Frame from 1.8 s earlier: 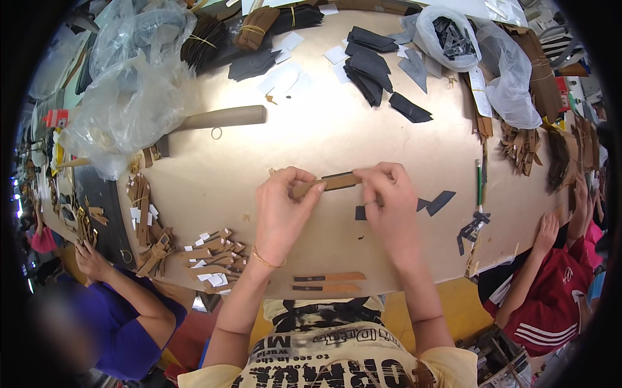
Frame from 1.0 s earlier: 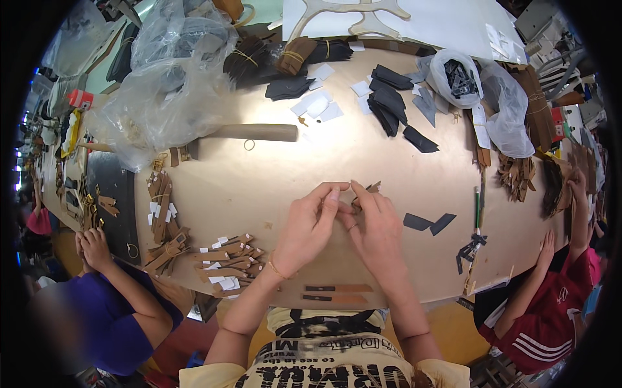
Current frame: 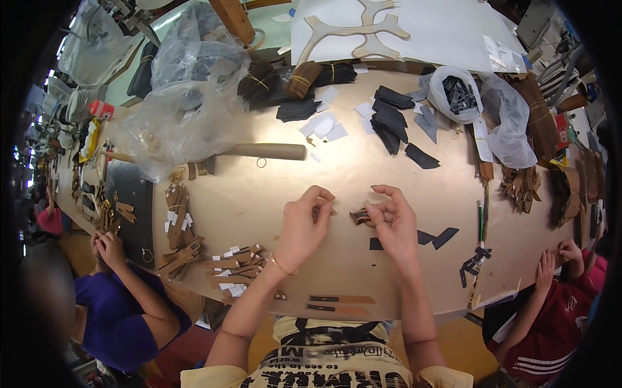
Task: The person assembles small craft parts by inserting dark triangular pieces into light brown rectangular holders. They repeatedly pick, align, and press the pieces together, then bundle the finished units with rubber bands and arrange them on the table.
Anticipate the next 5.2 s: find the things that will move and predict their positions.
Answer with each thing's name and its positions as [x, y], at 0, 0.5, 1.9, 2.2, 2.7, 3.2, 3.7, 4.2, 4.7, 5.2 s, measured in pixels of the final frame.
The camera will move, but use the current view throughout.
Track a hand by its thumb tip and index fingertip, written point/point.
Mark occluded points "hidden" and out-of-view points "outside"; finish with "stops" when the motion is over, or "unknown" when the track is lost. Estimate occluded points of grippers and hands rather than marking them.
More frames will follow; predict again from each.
brown leather strap: [361, 215] [361, 216] [364, 214] [359, 214] [366, 215] [352, 215] [347, 216] [367, 203] [357, 208] [330, 223]
small white paper piece: hidden hidden [326, 120] [335, 217] [344, 216] [342, 212] [345, 214] hidden hidden hidden
left hand: [335, 205]/[330, 200] [344, 213]/[336, 202] [334, 153]/[339, 145] [324, 227]/[337, 222] [323, 226]/[339, 221] [311, 221]/[325, 214] [319, 236]/[336, 215] [359, 207]/[348, 187] [357, 218]/[349, 198] [322, 231]/[318, 221]
right hand: [368, 204]/[372, 191] [369, 205]/[371, 195] [374, 202]/[375, 193] [371, 202]/[373, 194] [359, 207]/[364, 197] [328, 239]/[342, 221] [353, 232]/[357, 214] [387, 239]/[383, 227] [397, 254]/[399, 239] [393, 254]/[395, 239]

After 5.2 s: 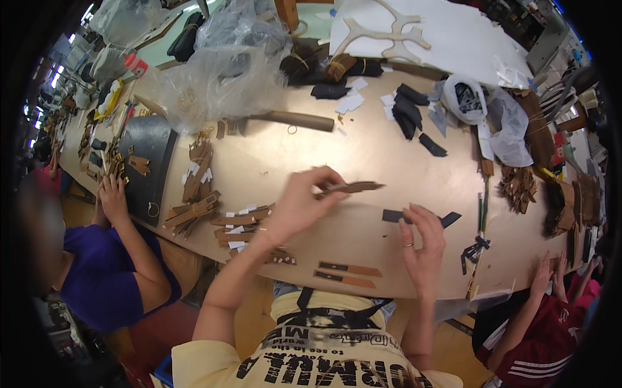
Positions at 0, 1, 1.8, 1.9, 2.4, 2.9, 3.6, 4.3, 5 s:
brown leather strap: [350, 269] [360, 246] [357, 231] [359, 229] [362, 224] [361, 214] [359, 214] [360, 213] [366, 214]
left hand: [342, 195]/[339, 186] [346, 251]/[357, 238] [341, 234]/[349, 230] [342, 232]/[348, 229] [346, 218]/[349, 212] [343, 212]/[340, 203] [340, 212]/[335, 205] [340, 213]/[343, 202] [342, 224]/[351, 212]
right hand: [403, 226]/[406, 212] [369, 255]/[373, 248] [379, 235]/[366, 211] [388, 234]/[375, 208] [377, 232]/[393, 210] [379, 219]/[395, 196] [374, 217]/[392, 195] [374, 218]/[391, 196] [388, 220]/[401, 195]

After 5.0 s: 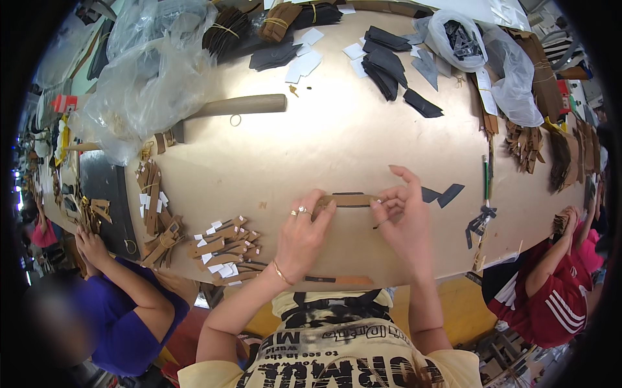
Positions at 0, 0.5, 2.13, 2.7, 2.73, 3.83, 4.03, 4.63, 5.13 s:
brown leather strap: [350, 201] [335, 221] [274, 225] [275, 227] [274, 227] [381, 254] [397, 257] [376, 205] [375, 202]
dark angled piece: [430, 195] [430, 195] [405, 216] [384, 200] stops
dark angled piece: [450, 195] [450, 195] [450, 195] [420, 186] [417, 184] [412, 181] stops
left hand: [324, 216]/[331, 201] [322, 222]/[325, 203] [299, 224]/[290, 232] [298, 223]/[291, 229] [300, 224]/[292, 230] [372, 266]/[371, 254] [372, 280]/[383, 267] [362, 202]/[359, 197] [360, 197]/[356, 190]
right hand: [377, 205]/[390, 172] [340, 236]/[343, 223] [404, 214]/[411, 212] [413, 194]/[420, 185] [411, 193]/[418, 184] [390, 264]/[399, 219] [375, 275]/[381, 233] [392, 210]/[400, 192] [392, 202]/[406, 184]

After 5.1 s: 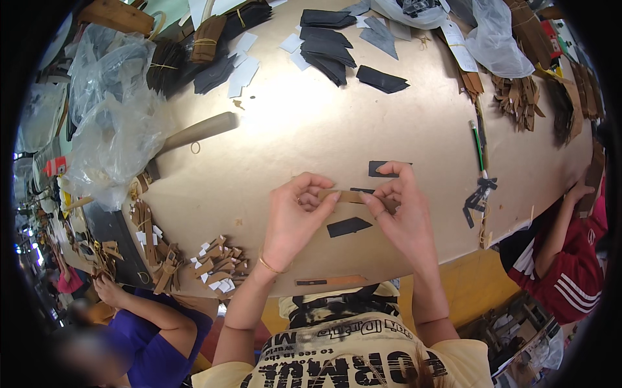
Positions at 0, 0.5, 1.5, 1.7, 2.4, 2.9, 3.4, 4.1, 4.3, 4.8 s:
brown leather strap: [352, 197] [352, 196] [355, 196] [355, 195] [363, 197] [329, 220] [332, 246] [320, 286] [261, 271] [260, 250]
dark angled piece: [348, 227] [348, 227] [348, 227] [348, 227] [348, 227] [348, 227] [348, 227] [348, 227] [348, 227] [359, 241]
dark angled piece: [363, 191] [363, 191] [363, 191] [363, 191] [363, 191] hidden hidden [374, 207] [351, 203] [354, 201]
left hand: [335, 194]/[330, 187] [335, 194]/[329, 188] [344, 195]/[331, 187] [344, 197]/[330, 188] [343, 201]/[339, 199] [300, 228]/[303, 230] [300, 246]/[298, 251] [291, 286]/[284, 294] [245, 271]/[235, 286] [236, 255]/[223, 266]
right hand: [370, 194]/[382, 171] [370, 194]/[385, 172] [402, 201]/[420, 181] [403, 201]/[421, 182] [374, 225]/[398, 180] [355, 241]/[367, 196] [368, 245]/[362, 221] [371, 200]/[369, 192] [346, 200]/[345, 184] [344, 239]/[352, 225]

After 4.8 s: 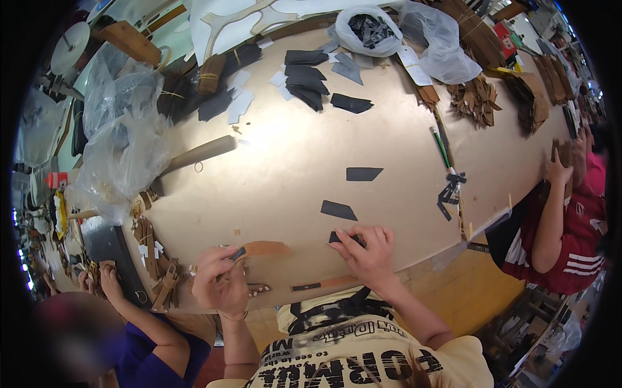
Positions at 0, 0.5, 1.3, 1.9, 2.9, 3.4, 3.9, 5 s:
brown leather strap: [259, 248] [266, 242] [301, 220] hidden [321, 183] [320, 184] [319, 182] [323, 188]
dark angled piece: [338, 210] [335, 216] [341, 223] stops
small stack of dark pieces: [352, 103] [352, 103] [352, 103] [350, 119] [340, 124] [340, 126] [339, 126] [346, 124]
dark angled piece: hidden hidden hidden [346, 128] [336, 175] stops
left hand: [237, 255]/[225, 263] [250, 247]/[239, 254] [279, 220]/[277, 213] [329, 155]/[337, 132] [314, 161]/[324, 138] [310, 160]/[323, 133] [312, 156]/[326, 132] [298, 193]/[303, 182]
right hand: [333, 245]/[338, 230] [332, 233]/[334, 207] [353, 139]/[355, 124] [360, 106]/[360, 103] [340, 131]/[344, 121] [348, 135]/[346, 124] [351, 132]/[345, 124] [373, 149]/[334, 172]

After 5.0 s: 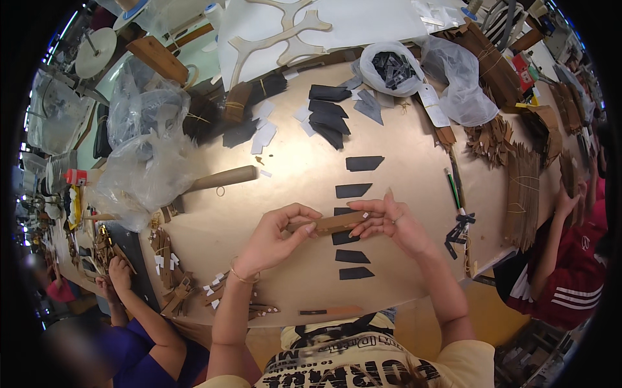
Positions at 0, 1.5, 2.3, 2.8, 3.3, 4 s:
brown leather strap: [337, 224] [351, 196] [353, 196] [353, 196] [349, 195] [357, 194]
left hand: [314, 226]/[319, 216] [327, 201]/[321, 196] [330, 219]/[338, 198] [331, 217]/[338, 197] [331, 209]/[337, 192] [340, 203]/[341, 190]
right hand: [387, 191]/[349, 208] [363, 200]/[377, 172] [367, 200]/[381, 175] [375, 193]/[389, 173] [372, 208]/[367, 188] [358, 195]/[355, 187]

